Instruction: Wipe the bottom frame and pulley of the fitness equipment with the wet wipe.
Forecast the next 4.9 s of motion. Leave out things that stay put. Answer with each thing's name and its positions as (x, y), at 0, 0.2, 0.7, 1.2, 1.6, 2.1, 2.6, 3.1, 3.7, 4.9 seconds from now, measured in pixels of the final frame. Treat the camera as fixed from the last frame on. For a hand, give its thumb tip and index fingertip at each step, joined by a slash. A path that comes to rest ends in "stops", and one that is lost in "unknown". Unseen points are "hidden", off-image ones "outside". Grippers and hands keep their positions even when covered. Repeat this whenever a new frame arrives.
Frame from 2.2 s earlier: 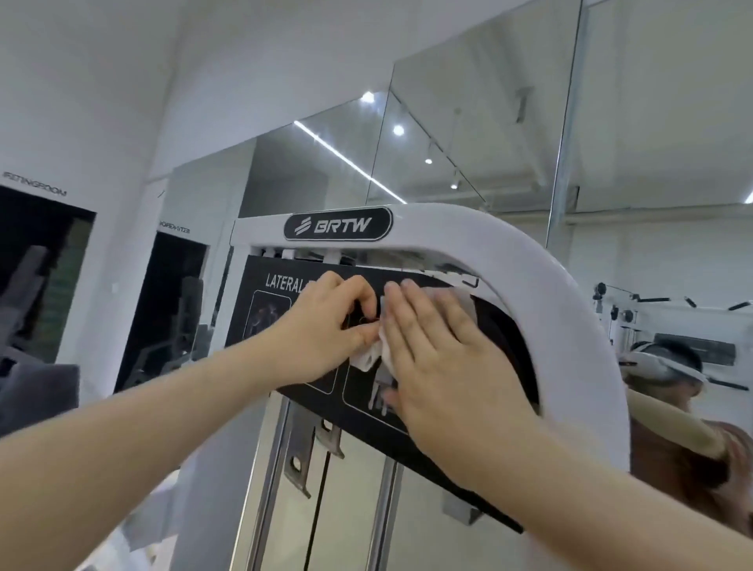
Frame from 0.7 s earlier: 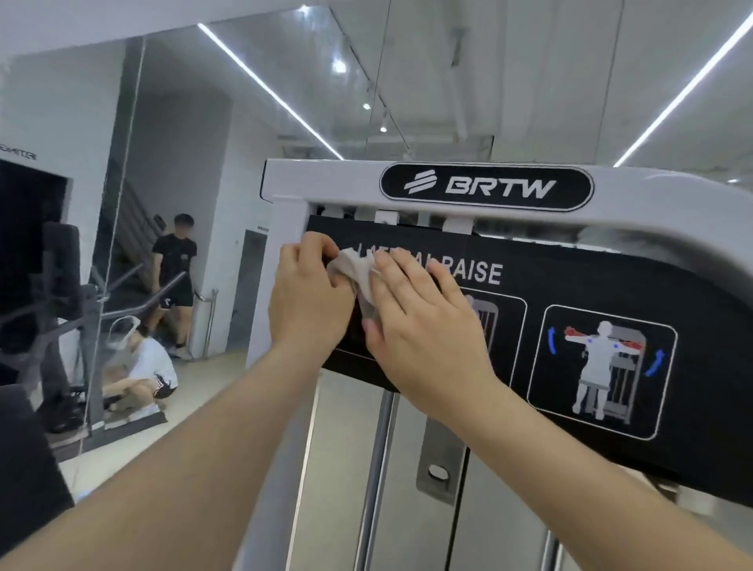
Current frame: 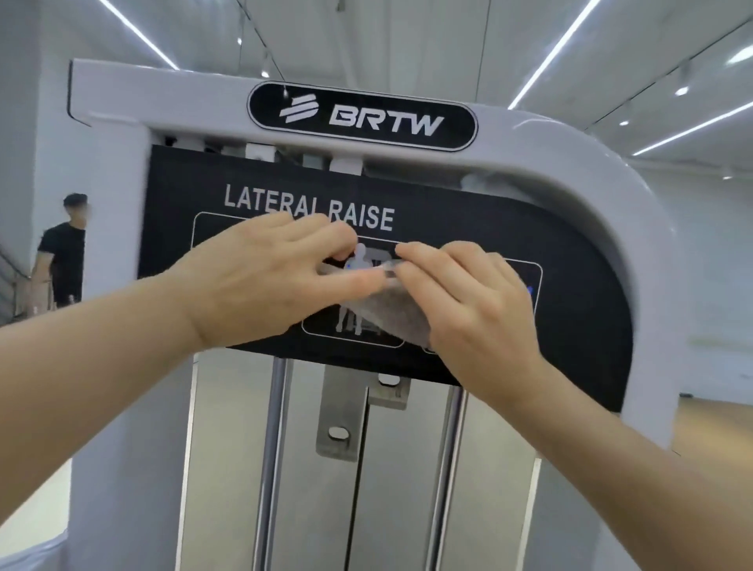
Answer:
white wet wipe: (389, 300) (487, 305) (440, 327) (304, 276) (164, 284) (123, 229) (270, 53) (399, 85) (550, 99) (649, 424)
left hand: (326, 273)/(372, 266) (413, 320)/(451, 302) (338, 313)/(377, 325) (217, 311)/(203, 275) (169, 310)/(156, 259) (136, 299)/(105, 275) (202, 240)/(188, 117) (172, 277)/(262, 226) (410, 189)/(489, 103) (647, 439)/(607, 416)
right hand: (411, 271)/(410, 259) (512, 281)/(507, 259) (491, 363)/(458, 320) (319, 343)/(331, 252) (174, 390)/(181, 289) (129, 288)/(136, 214) (227, 75)/(281, 90) (370, 133)/(425, 69) (507, 203)/(549, 135) (672, 460)/(635, 442)

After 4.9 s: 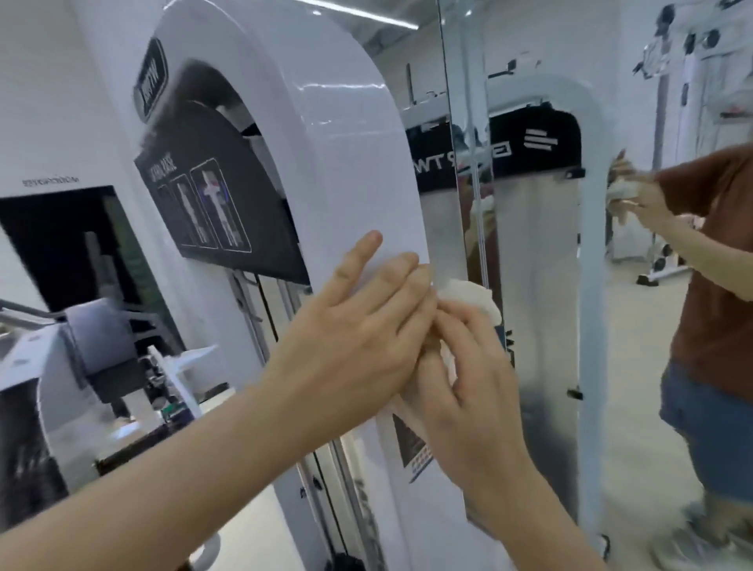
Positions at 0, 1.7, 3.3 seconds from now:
white wet wipe: (461, 300) (452, 389) hidden
left hand: (401, 313)/(406, 290) (461, 415)/(471, 417) (430, 364)/(398, 369)
right hand: (426, 340)/(405, 318) (452, 415)/(444, 419) (353, 334)/(329, 332)

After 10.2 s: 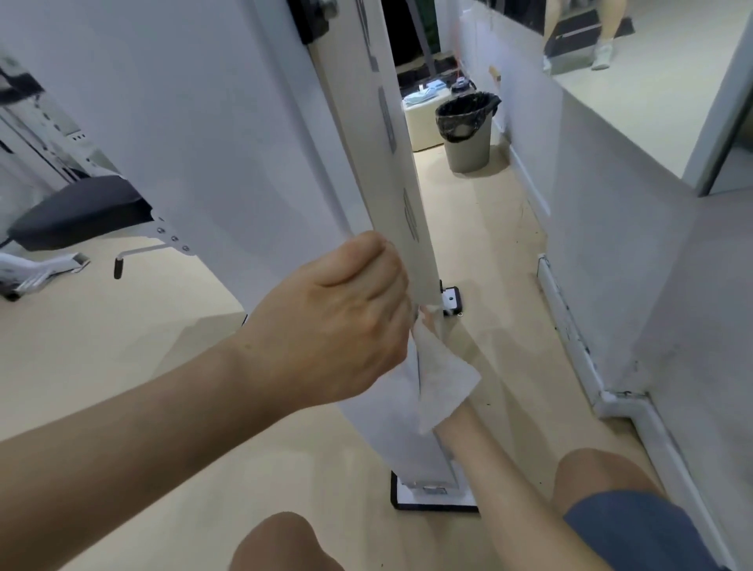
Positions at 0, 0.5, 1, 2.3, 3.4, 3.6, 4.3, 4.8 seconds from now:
white wet wipe: (440, 374) (446, 376) (450, 378) (437, 441) (435, 394) (435, 388) (412, 466) (431, 507)

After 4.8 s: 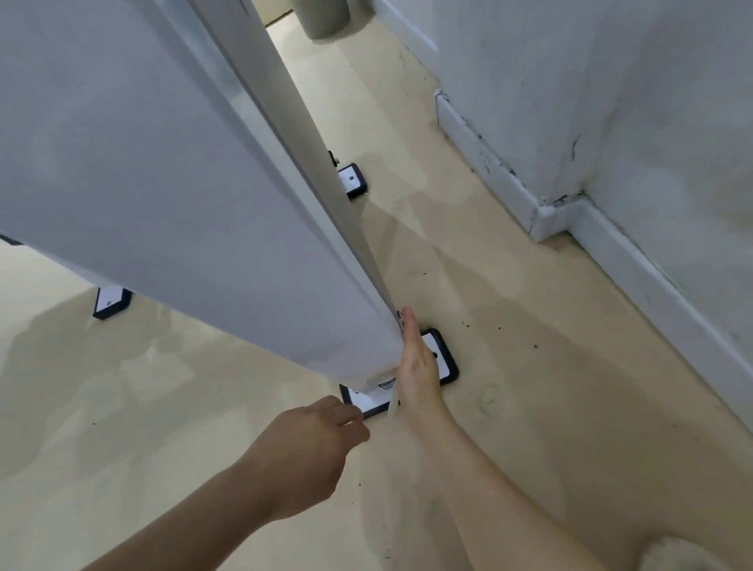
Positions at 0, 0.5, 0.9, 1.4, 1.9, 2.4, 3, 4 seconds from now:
white wet wipe: (394, 400) (417, 375) (421, 349) (393, 361) (365, 372) (339, 384) (401, 421) (435, 383)
left hand: (313, 475)/(355, 462) (412, 422)/(427, 383) (425, 411)/(438, 393) (344, 489)/(375, 479) (363, 451)/(373, 406) (340, 427)/(343, 384) (370, 442)/(381, 416) (370, 474)/(385, 421)
right hand: (398, 313)/(389, 314) (405, 331)/(390, 354) (433, 351)/(423, 347) (423, 372)/(418, 325) (399, 480)/(382, 451) (360, 423)/(342, 380) (414, 412)/(395, 394) (434, 379)/(425, 336)

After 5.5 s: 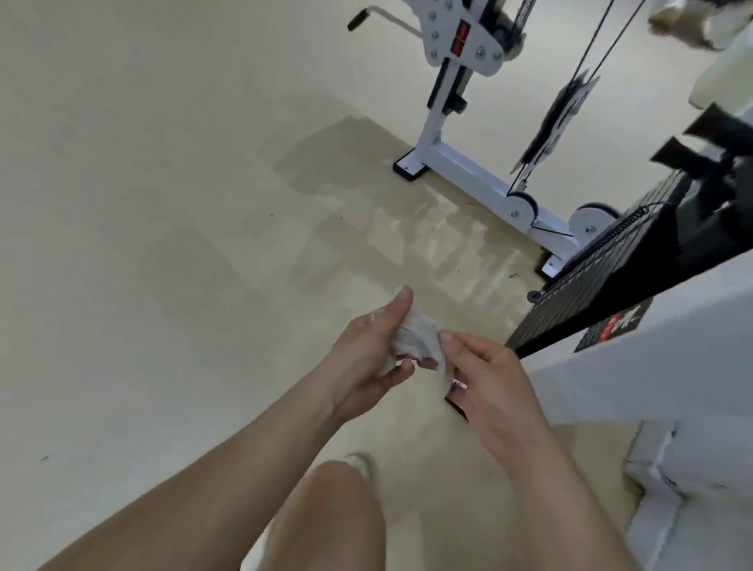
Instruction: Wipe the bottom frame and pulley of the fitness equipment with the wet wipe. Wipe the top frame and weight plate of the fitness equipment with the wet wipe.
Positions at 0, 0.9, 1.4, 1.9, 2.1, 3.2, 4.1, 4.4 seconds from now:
white wet wipe: (420, 341) hidden hidden hidden hidden outside outside outside

